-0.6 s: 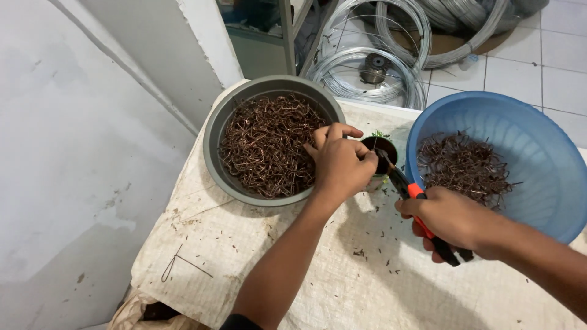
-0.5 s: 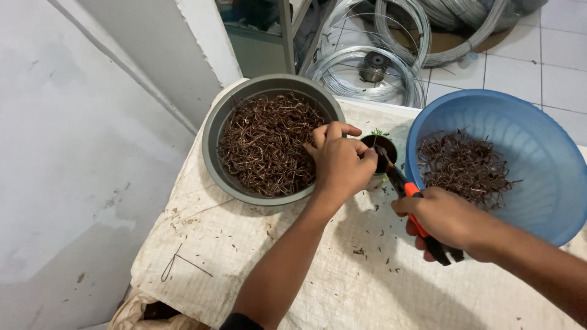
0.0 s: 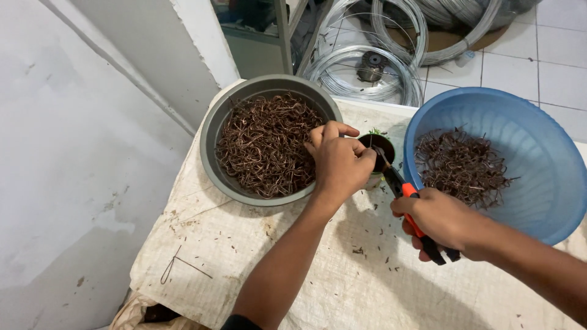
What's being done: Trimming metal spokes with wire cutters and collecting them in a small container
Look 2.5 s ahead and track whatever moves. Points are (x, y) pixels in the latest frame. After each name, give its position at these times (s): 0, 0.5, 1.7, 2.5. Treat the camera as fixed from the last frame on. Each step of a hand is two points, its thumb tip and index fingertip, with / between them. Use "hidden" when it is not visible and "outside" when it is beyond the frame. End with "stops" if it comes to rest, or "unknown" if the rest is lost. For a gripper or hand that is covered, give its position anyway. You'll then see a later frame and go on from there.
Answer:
red and black wire cutters: (412, 200) (412, 196) (410, 191) (372, 221)
left hand: (367, 152)/(364, 167) (370, 152)/(364, 167) (370, 153)/(365, 164) (371, 148)/(366, 155)
right hand: (393, 208)/(407, 227) (392, 204)/(407, 213) (389, 193)/(404, 208) (363, 234)/(376, 210)

